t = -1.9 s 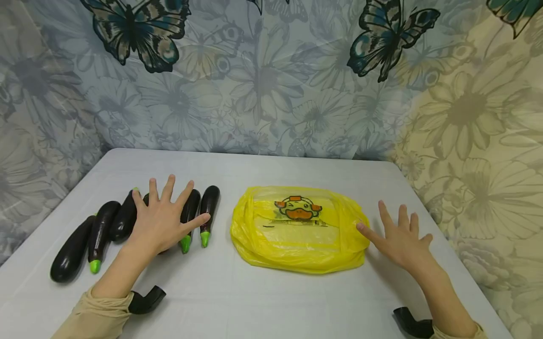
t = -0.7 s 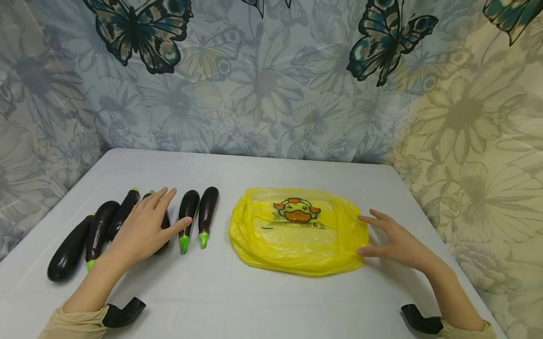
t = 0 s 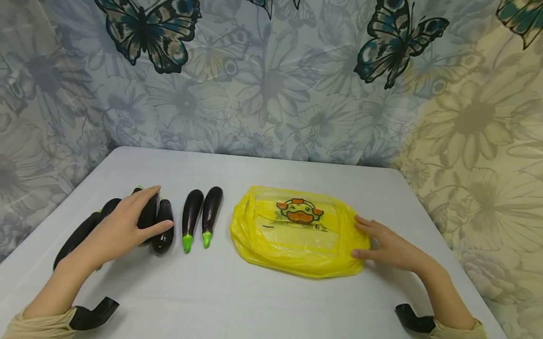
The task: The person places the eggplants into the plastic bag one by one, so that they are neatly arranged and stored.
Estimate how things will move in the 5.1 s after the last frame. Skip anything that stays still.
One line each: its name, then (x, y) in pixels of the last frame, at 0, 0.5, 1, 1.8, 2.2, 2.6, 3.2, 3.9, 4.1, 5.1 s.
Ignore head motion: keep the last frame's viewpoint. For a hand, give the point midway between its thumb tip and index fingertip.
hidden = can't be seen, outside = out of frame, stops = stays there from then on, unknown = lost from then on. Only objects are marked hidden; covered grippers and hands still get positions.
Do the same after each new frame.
plump dark purple eggplant: (75, 240) (75, 240) (75, 240) (75, 251) (70, 252) (71, 250) (71, 248) (75, 235) (89, 227) (180, 224)
left hand: (170, 204) (132, 200) (100, 212) (90, 226) (89, 227) (90, 224) (89, 221) (86, 208) (96, 203) (191, 201)

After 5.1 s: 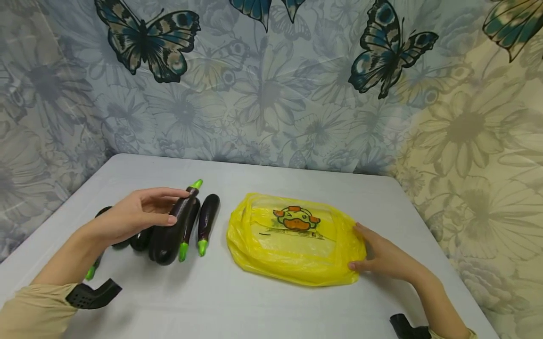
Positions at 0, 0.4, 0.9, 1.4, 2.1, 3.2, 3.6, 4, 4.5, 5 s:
plump dark purple eggplant: (174, 227) (233, 230) (276, 232) (312, 230) (330, 243) stops
left hand: (188, 207) (250, 213) (292, 214) (325, 213) (344, 228) (346, 232) (344, 232) (344, 230) (316, 227) (248, 220)

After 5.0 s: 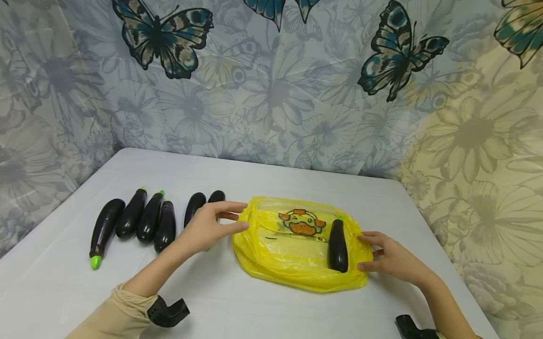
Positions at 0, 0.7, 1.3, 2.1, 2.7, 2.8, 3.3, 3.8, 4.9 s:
slender dark purple eggplant: (216, 200) (216, 200) (216, 200) (216, 200) (219, 218) (219, 218) (219, 219) (222, 222) (225, 225)
slender dark purple eggplant: (193, 207) (193, 207) (193, 207) (193, 207) (193, 207) (193, 207) (193, 207) (193, 207) (187, 227)
left hand: (255, 217) (225, 202) (219, 194) (223, 200) (224, 202) (225, 202) (225, 204) (228, 211) (233, 222)

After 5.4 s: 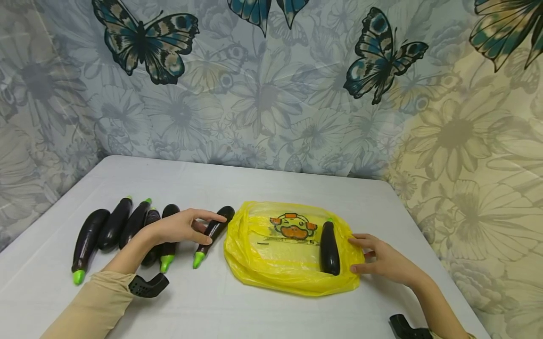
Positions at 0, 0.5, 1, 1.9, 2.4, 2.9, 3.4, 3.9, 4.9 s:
slender dark purple eggplant: (214, 233) (212, 227) (212, 216) (217, 208) (223, 211) (243, 221) (279, 234) (311, 239) (317, 241)
left hand: (225, 231) (222, 225) (220, 212) (223, 204) (231, 206) (252, 217) (289, 230) (322, 233) (329, 235)

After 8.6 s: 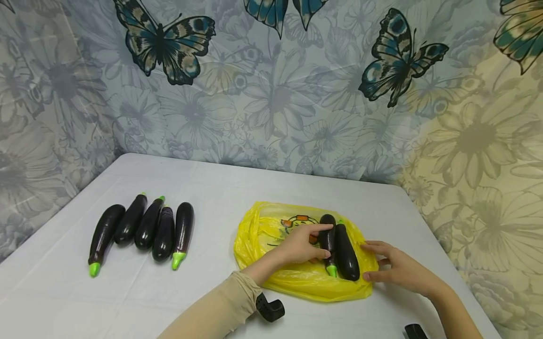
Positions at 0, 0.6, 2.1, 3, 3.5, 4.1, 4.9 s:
short dark purple eggplant: (164, 235) (164, 235) (164, 235) (175, 235) (176, 235) (184, 234) (185, 234)
slender dark purple eggplant: (183, 233) (183, 233) (183, 233) (193, 231) (194, 230) (202, 228) (212, 228)
left hand: (340, 242) (333, 234) (169, 215) (181, 223) (180, 223) (191, 226) (195, 230)

